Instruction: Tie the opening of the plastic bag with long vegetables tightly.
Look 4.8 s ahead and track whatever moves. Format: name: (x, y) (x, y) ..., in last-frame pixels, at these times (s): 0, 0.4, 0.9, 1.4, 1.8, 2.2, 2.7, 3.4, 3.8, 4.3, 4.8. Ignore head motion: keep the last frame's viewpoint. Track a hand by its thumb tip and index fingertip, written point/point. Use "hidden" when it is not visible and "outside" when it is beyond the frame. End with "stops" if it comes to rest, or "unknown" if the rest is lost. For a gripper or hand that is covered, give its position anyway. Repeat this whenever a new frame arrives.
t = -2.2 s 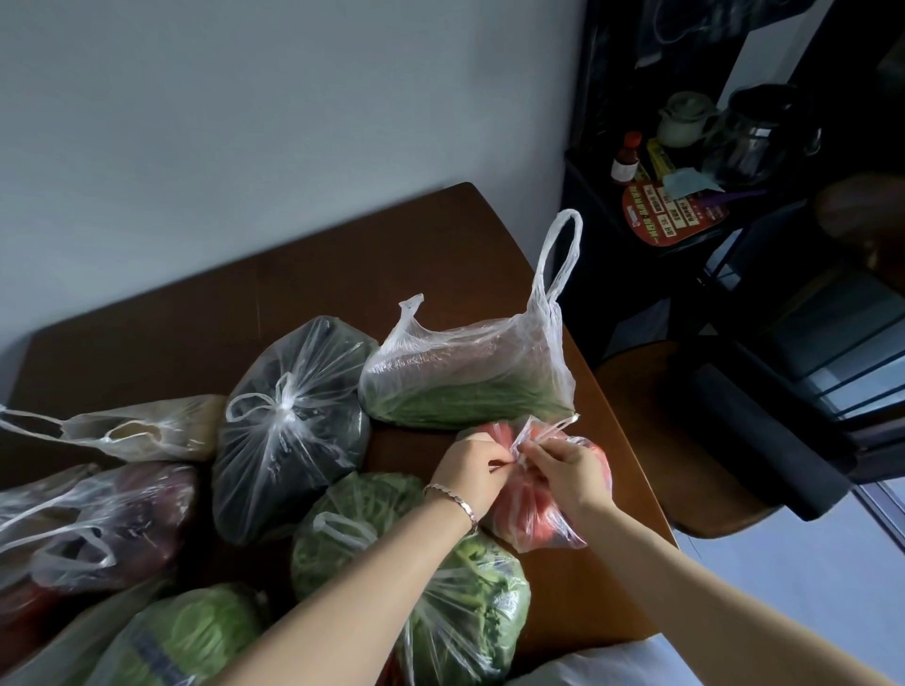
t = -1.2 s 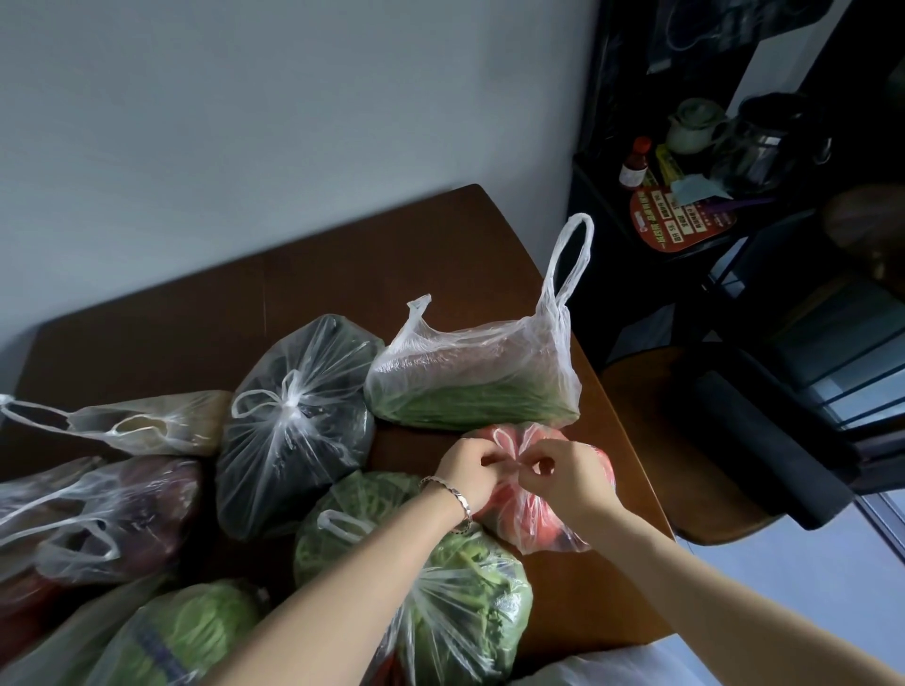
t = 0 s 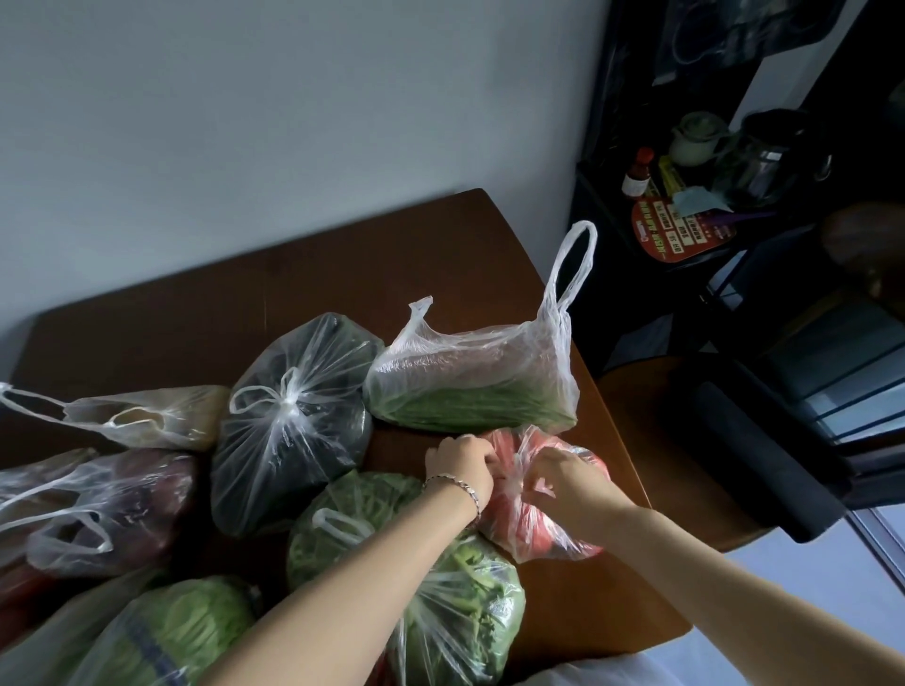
plastic bag of long green vegetables: (474, 382) (487, 384) (490, 398) (493, 425) (505, 430) (493, 428) (492, 424) (497, 402) (496, 399) (493, 394) (493, 404)
left hand: (487, 460)/(497, 462) (435, 322)/(375, 296) (425, 313)/(449, 332) (495, 378)/(495, 390) (499, 383)/(513, 381) (480, 375)/(488, 374) (488, 385)/(493, 401) (405, 379)/(416, 379) (505, 372)/(474, 391) (442, 341)/(467, 348) (441, 327)/(459, 342)
right hand: (519, 481)/(520, 478) (522, 305)/(556, 292) (531, 302)/(509, 330) (485, 370)/(482, 404) (507, 366)/(507, 386) (508, 415)/(499, 417) (508, 406)/(492, 380) (574, 382)/(573, 382) (486, 333)/(476, 336) (481, 368)/(475, 383) (463, 422)/(489, 440)

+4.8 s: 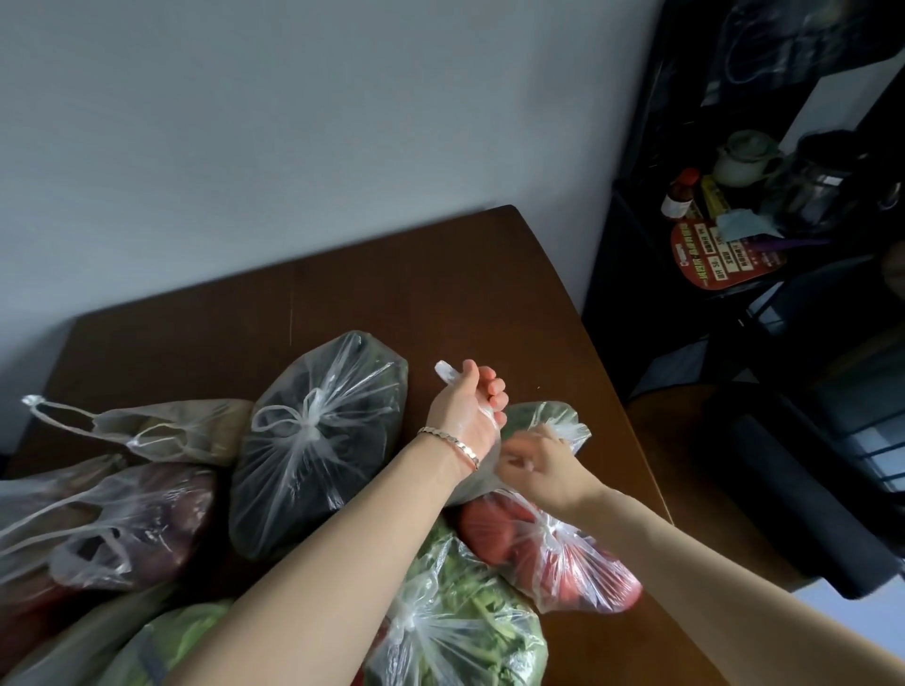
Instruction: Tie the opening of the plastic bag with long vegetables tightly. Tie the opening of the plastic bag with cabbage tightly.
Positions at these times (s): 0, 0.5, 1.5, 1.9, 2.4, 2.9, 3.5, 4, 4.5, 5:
plastic bag of long green vegetables: (520, 438) (509, 439) (516, 442) (501, 448) (505, 449) (511, 448) (517, 447) (512, 443) (533, 428) (533, 428)
plastic bag of cabbages: (163, 648) (163, 648) (163, 648) (163, 648) (163, 648) (163, 648) (163, 648) (163, 648) (163, 648) outside
left hand: (469, 358)/(489, 376) (515, 441)/(507, 450) (532, 461)/(523, 471) (517, 461)/(514, 459) (491, 469)/(507, 468) (515, 475)/(520, 478) (517, 463)/(515, 465) (492, 436)/(498, 436) (307, 521)/(303, 556) (94, 682)/(94, 648)
right hand: (489, 460)/(517, 482) (518, 453)/(505, 450) (523, 462)/(511, 447) (527, 476)/(510, 455) (528, 490)/(528, 484) (521, 474)/(512, 468) (519, 476)/(518, 474) (531, 461)/(535, 470) (364, 505)/(366, 508) outside/(99, 667)

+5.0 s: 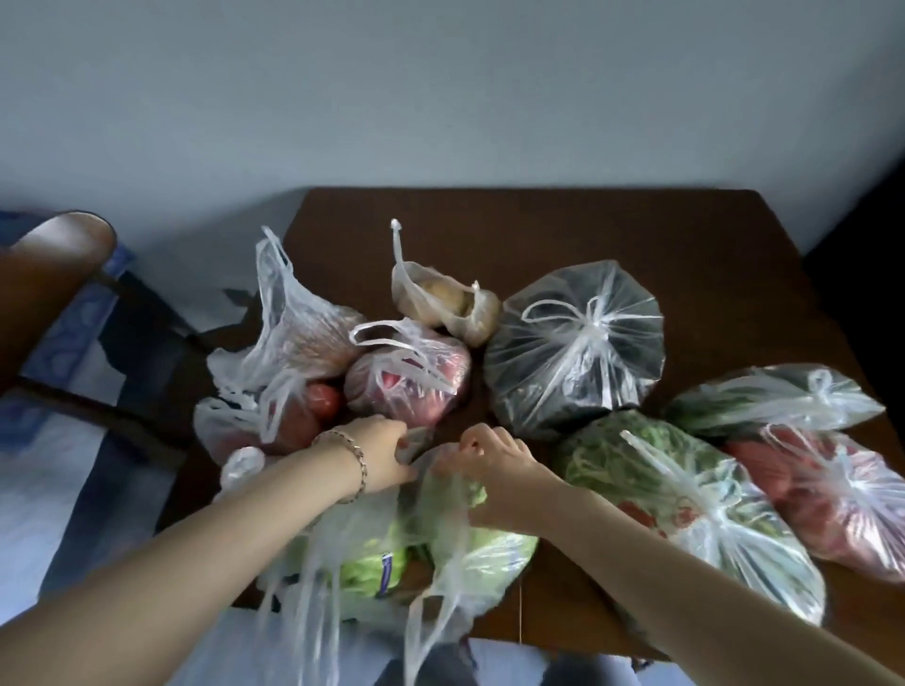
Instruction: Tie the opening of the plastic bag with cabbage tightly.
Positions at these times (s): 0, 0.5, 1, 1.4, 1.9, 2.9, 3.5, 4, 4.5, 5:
plastic bag of cabbages: (431, 552) (333, 515) (430, 508) (435, 518) (439, 508) (447, 450) (461, 483) (468, 489) (452, 486) (453, 492)
left hand: (425, 474)/(403, 451) (357, 441)/(414, 416) (409, 549)/(433, 500) (415, 418)/(413, 425) (361, 420)/(364, 426) (413, 380)/(434, 381) (470, 427)/(452, 411) (457, 433)/(445, 437) (447, 412)/(444, 417) (449, 422)/(448, 428)
right hand: (457, 503)/(432, 463) (484, 405)/(479, 425) (520, 372)/(509, 381) (504, 359)/(508, 391) (564, 364)/(568, 385) (511, 330)/(489, 327) (471, 436)/(449, 424) (468, 409)/(459, 427) (453, 434)/(447, 438) (450, 436)/(449, 432)

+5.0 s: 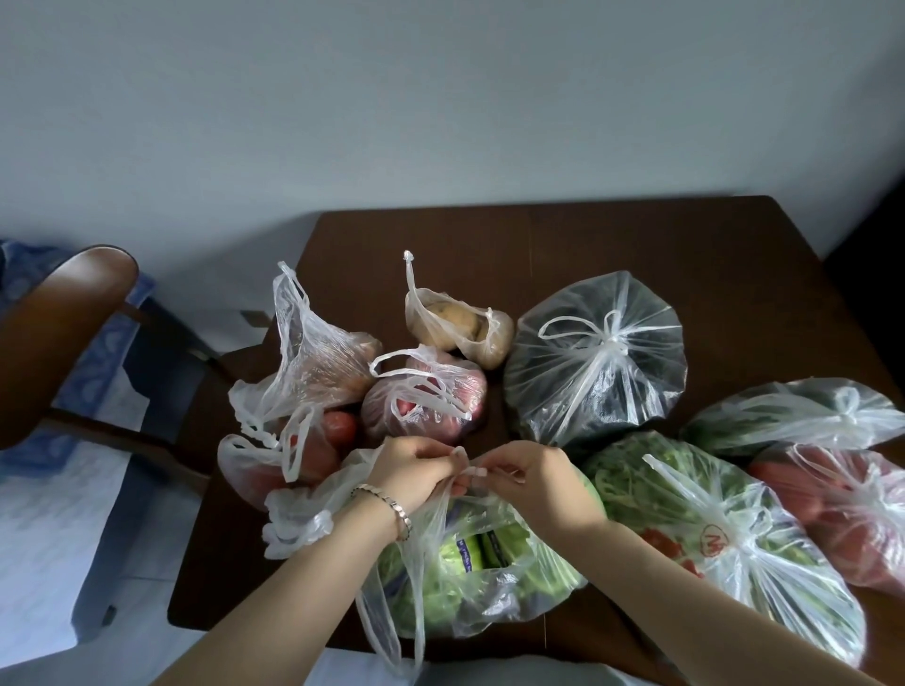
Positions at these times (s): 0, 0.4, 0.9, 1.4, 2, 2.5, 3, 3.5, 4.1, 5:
plastic bag of cabbages: (484, 554) (479, 546) (481, 536) (477, 542) (477, 543) (481, 539) (482, 543) (483, 544) stops
left hand: (470, 454)/(470, 462) (430, 414)/(427, 427) (416, 431)/(420, 436) (438, 402)/(455, 455) (415, 426)/(473, 472) (406, 427)/(438, 467) (465, 437)/(472, 434) (473, 480)/(469, 471) (472, 497)/(469, 494) (472, 498)/(466, 497)
right hand: (472, 471)/(471, 466) (469, 478)/(482, 496) (489, 518)/(510, 537) (484, 457)/(472, 448) (461, 458)/(479, 436) (462, 472)/(450, 480) (457, 488)/(459, 522) (452, 484)/(462, 512) (453, 487)/(478, 473) (466, 509)/(474, 489)

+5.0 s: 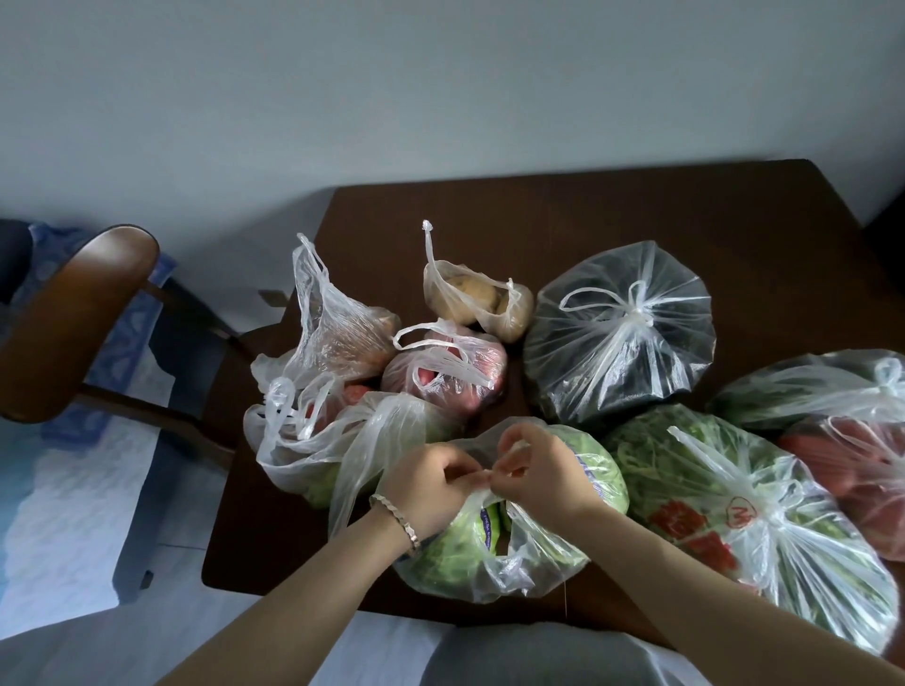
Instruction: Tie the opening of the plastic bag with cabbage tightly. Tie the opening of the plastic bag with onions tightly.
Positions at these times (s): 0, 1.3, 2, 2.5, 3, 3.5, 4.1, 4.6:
left hand: (494, 467)/(488, 466) (486, 464)/(490, 463) (493, 475)/(493, 478) (479, 469)/(481, 474) (480, 472)/(482, 479) (480, 475)/(479, 486) (424, 374)/(431, 364) (426, 348)/(431, 346)
right hand: (488, 478)/(496, 458) (486, 488)/(484, 475) (513, 519)/(515, 509) (496, 483)/(495, 482) (515, 533)/(514, 520) (508, 545)/(514, 526) (491, 353)/(486, 352) (451, 361)/(445, 344)

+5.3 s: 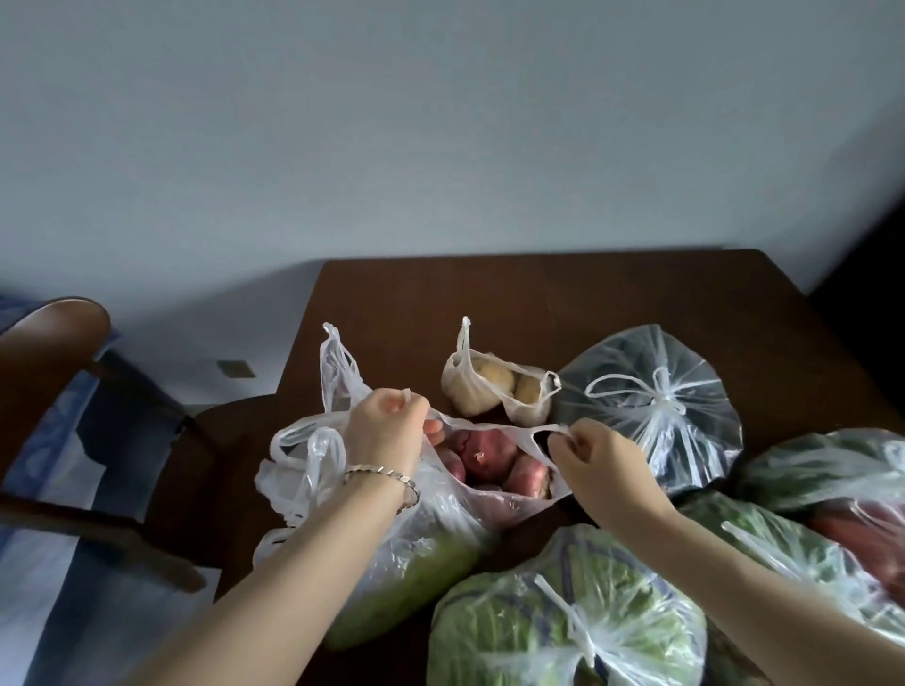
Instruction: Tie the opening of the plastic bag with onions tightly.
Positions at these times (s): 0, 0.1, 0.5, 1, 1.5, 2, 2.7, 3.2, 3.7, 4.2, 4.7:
plastic bag of red onions: (491, 471) (503, 479) (544, 495) (530, 492) (533, 505) (538, 504) (529, 483) (516, 480) (528, 482) (515, 491) (508, 485)
left hand: (418, 396)/(428, 405) (434, 401)/(440, 415) (516, 432)/(527, 413) (550, 440)/(526, 421) (544, 452)/(540, 459) (530, 440)/(527, 442) (478, 419)/(474, 422) (427, 437)/(432, 444) (507, 450)/(499, 477) (483, 431)/(497, 464) (505, 418)/(522, 440)
right hand: (556, 434)/(584, 464) (554, 447)/(582, 481) (577, 416)/(569, 441) (537, 449)/(517, 446) (560, 432)/(549, 456) (540, 474)/(538, 439) (551, 445)/(548, 455) (575, 469)/(599, 485) (531, 412)/(529, 418) (514, 472)/(506, 466) (501, 472)/(499, 487)

